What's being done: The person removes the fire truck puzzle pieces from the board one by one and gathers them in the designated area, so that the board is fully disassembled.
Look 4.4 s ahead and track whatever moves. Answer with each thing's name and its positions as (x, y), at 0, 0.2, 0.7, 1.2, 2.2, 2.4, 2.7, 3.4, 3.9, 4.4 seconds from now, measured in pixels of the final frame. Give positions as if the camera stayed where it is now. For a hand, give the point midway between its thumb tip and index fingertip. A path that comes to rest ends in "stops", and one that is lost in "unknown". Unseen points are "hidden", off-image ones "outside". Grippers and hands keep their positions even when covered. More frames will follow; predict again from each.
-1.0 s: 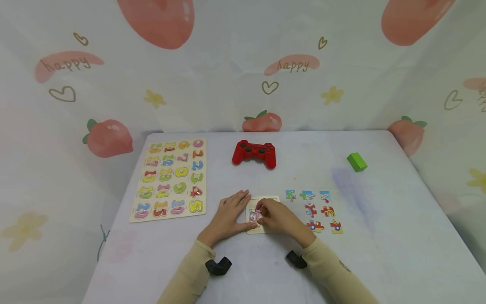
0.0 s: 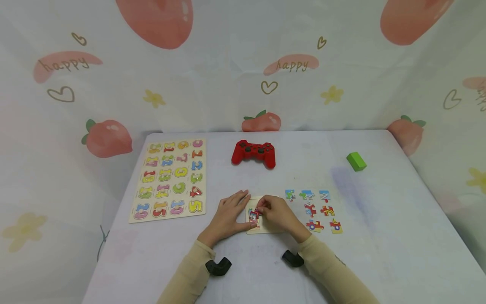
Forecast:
pink and white fire truck jigsaw piece: (254, 215) (254, 214) (254, 215) (285, 208) (294, 208) stops
red and yellow fire truck corner jigsaw piece: (255, 225) (255, 225) (255, 225) (255, 225) (255, 225) (255, 225) (255, 225) (255, 222) (256, 223) (289, 218)
right hand: (256, 210) (256, 210) (256, 210) (288, 204) (292, 205) (277, 212) (258, 222) (256, 224) (255, 221) (289, 218)

